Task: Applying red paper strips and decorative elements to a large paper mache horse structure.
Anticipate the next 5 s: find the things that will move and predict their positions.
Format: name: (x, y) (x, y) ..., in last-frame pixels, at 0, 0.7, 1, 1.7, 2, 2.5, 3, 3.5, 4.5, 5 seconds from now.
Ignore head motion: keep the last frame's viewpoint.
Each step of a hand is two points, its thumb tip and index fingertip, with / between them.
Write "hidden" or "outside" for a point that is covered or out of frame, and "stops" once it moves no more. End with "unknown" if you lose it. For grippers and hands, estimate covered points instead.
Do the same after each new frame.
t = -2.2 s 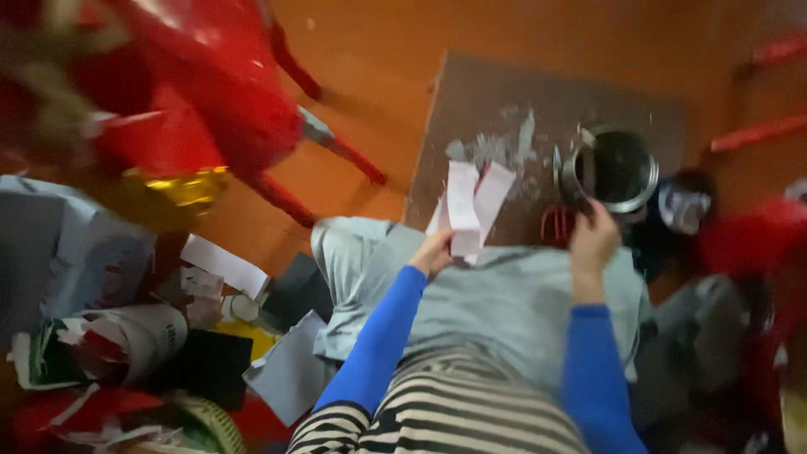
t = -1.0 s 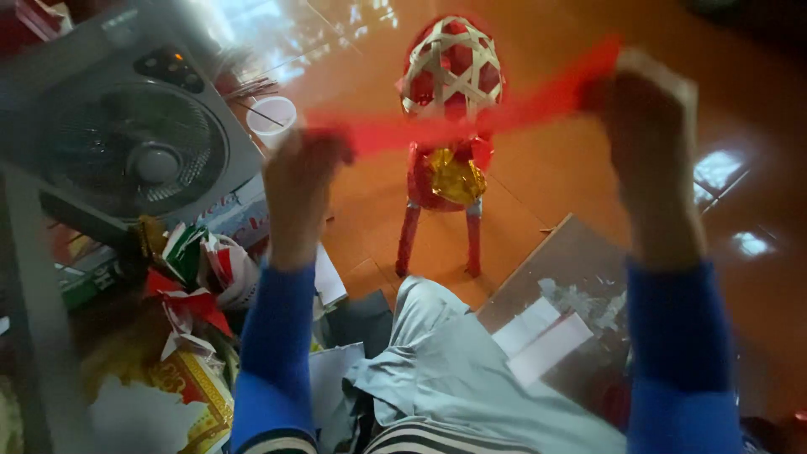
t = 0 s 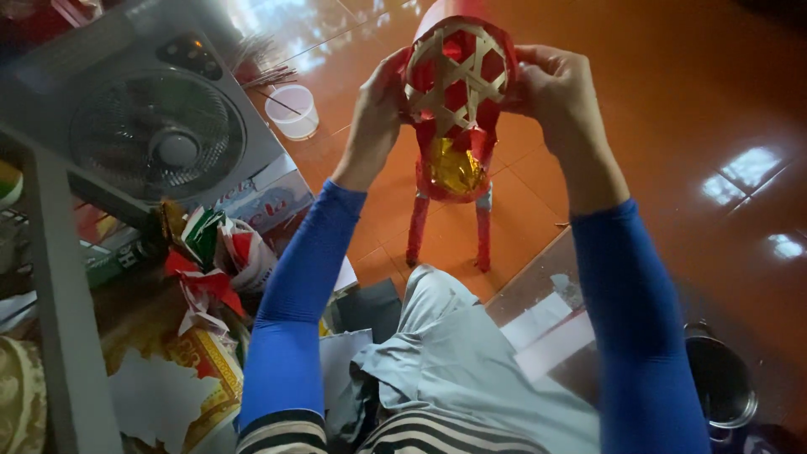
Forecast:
red paper strip with white back: (459, 10) (466, 24) (476, 23) (470, 28) hidden hidden hidden hidden hidden hidden
red paper strip with white back: (555, 347) (555, 347) (555, 347) (555, 347) (555, 347) (555, 347) (555, 347) (555, 347) (565, 352) (544, 331)
wooden glue stick: hidden (716, 418) (716, 418) (716, 418) (716, 418) (716, 418) (716, 418) (716, 418) (680, 413) (580, 342)
left hand: (407, 86)/(411, 51) (410, 107)/(417, 77) (423, 123)/(434, 108) (441, 207)/(443, 187) (443, 214)/(451, 197) (443, 211)/(445, 195) (462, 258)/(460, 250) (530, 361)/(513, 340) (528, 357)/(521, 352) (528, 353)/(527, 345)
right hand: (520, 63)/(500, 54) (520, 100)/(501, 81) (535, 135)/(529, 86) (484, 58)/(498, 63) (512, 41)/(512, 41) (550, 87)/(550, 72) (549, 371)/(544, 360) (635, 435)/(636, 416) outside/(657, 446) (588, 393)/(592, 373)

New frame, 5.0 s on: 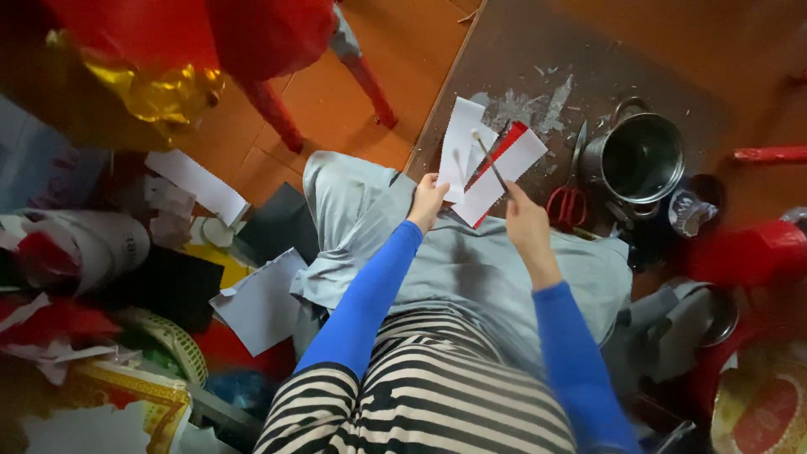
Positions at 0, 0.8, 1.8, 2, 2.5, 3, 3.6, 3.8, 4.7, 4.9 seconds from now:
red paper strip with white back: (459, 149) (400, 218) (341, 322) (385, 278) (540, 184) (553, 193) outside outside outside outside
wooden glue stick: (492, 164) hidden hidden (495, 202) (491, 170) hidden hidden hidden hidden hidden
left hand: (448, 183)/(446, 175) (453, 185)/(456, 184) (469, 201)/(471, 184) (460, 215)/(464, 201) (451, 200)/(462, 203) (451, 196)/(465, 199) (465, 168)/(470, 173) (460, 172)/(471, 173) unknown
right hand: (512, 202)/(511, 181) (491, 265)/(489, 252) unknown

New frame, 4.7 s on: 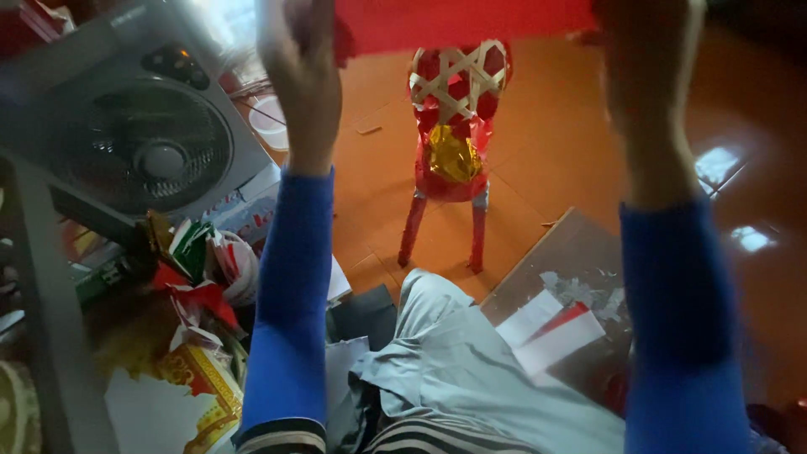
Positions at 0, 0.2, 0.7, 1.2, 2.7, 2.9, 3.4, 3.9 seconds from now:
red paper strip with white back: (464, 21) (468, 4) (485, 25) (475, 30) hidden hidden hidden hidden
red paper strip with white back: (560, 343) (560, 343) (560, 343) (560, 343) (560, 343) (560, 343) (559, 356) (539, 332)
wooden glue stick: hidden hidden hidden hidden hidden hidden (689, 407) (648, 394)
left hand: (321, 19)/(332, 25) outside (388, 35)/(387, 13) (422, 70)/(421, 31) (494, 328)/(495, 320) (515, 362)/(510, 343) (512, 370)/(510, 362) (503, 356)/(511, 349)
right hand: (591, 3)/(580, 5) outside/(556, 2) (552, 42)/(540, 58) (511, 65)/(511, 27) (494, 395)/(484, 386) (564, 425)/(556, 411) (671, 421)/(697, 417) (626, 423)/(622, 411)

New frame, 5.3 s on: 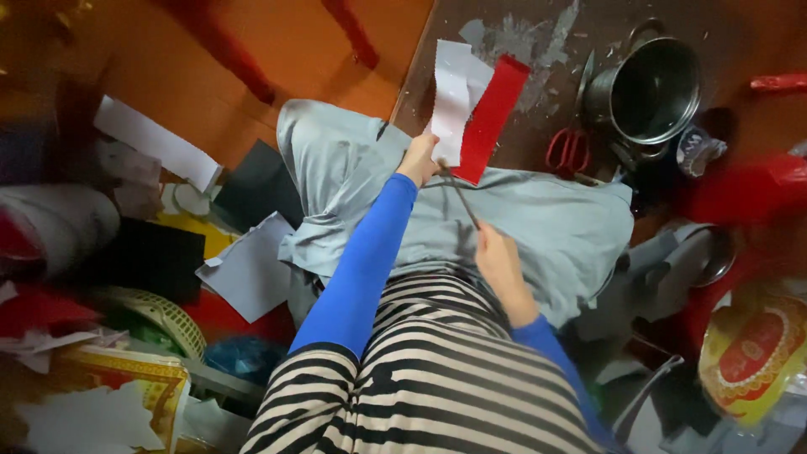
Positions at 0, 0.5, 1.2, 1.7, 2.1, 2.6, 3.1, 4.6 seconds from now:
red paper strip with white back: (450, 105) (453, 108) (454, 111) (459, 131) (334, 84) outside outside outside
wooden glue stick: (460, 195) (486, 92) hidden hidden hidden hidden hidden hidden
left hand: (438, 137)/(443, 136) (441, 141)/(449, 140) (453, 132)/(464, 125) (434, 122)/(437, 123) (207, 177)/(194, 169) unknown
right hand: (480, 232)/(478, 221) (483, 141)/(488, 114) (601, 142)/(596, 127) (466, 137)/(465, 128) (515, 15)/outside unknown

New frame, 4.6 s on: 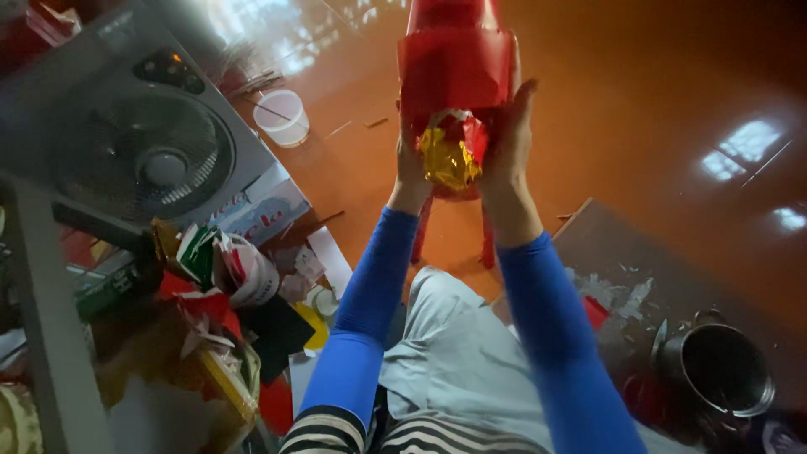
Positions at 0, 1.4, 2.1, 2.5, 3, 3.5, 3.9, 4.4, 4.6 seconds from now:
red paper strip with white back: (455, 72) hidden hidden (467, 60) stops
red paper strip with white back: hidden (588, 341) (583, 350) (554, 320) (545, 315) (545, 304) (548, 307) stops
stack of red and white paper strips: (595, 311) (587, 343) stops
wooden glue stick: hidden (747, 408) (743, 396) (658, 386) (573, 289) (544, 353) (587, 345) (596, 304) hidden
left hand: (401, 116)/(424, 96) (561, 339)/(563, 323) (554, 356)/(557, 348) (541, 333)/(545, 334) (531, 343)/(536, 320) (528, 328)/(532, 321) (532, 327)/(536, 319) (544, 318)/(550, 311) (541, 326)/(545, 312)
right hand: (538, 84)/(506, 46) (580, 359)/(588, 341) (734, 444)/(742, 432) (652, 392)/(645, 382) (583, 333)/(578, 319) (556, 407)/(553, 387) (582, 401)/(587, 379) (580, 332)/(589, 316) (640, 350)/(655, 340)

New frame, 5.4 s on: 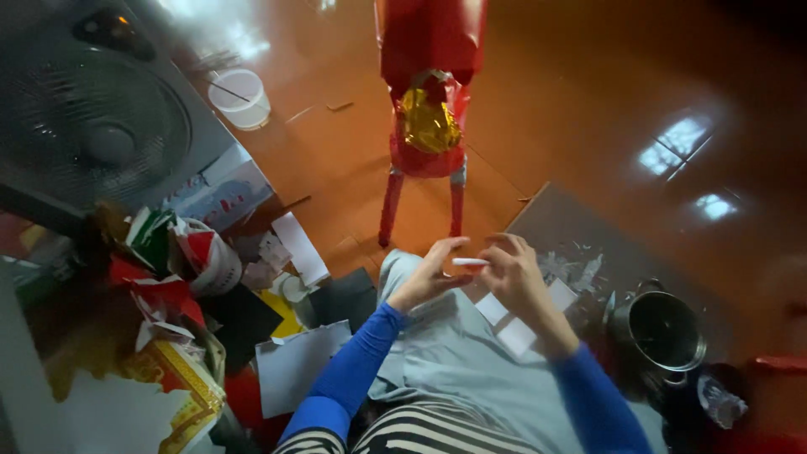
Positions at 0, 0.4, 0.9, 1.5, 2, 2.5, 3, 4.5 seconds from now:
red paper strip with white back: (468, 264) (451, 141) (418, 73) (410, 80) (408, 88) (414, 84) (419, 75) hidden
stack of red and white paper strips: (540, 315) (540, 315) (540, 315) (540, 315) (540, 315) (540, 315) (540, 315) (524, 327)
left hand: (467, 270)/(467, 248) (351, 162)/(352, 155) (323, 55)/(338, 58) (340, 57)/(354, 47) (349, 62)/(360, 53) (374, 83)/(359, 52) (359, 88)/(388, 58) (497, 353)/(490, 331)
right hand: (490, 264)/(487, 253) (560, 115)/(545, 103) (502, 54)/(489, 50) (470, 50)/(449, 37) (465, 67)/(450, 74) (451, 84)/(470, 56) (468, 91)/(476, 50) (611, 353)/(626, 356)

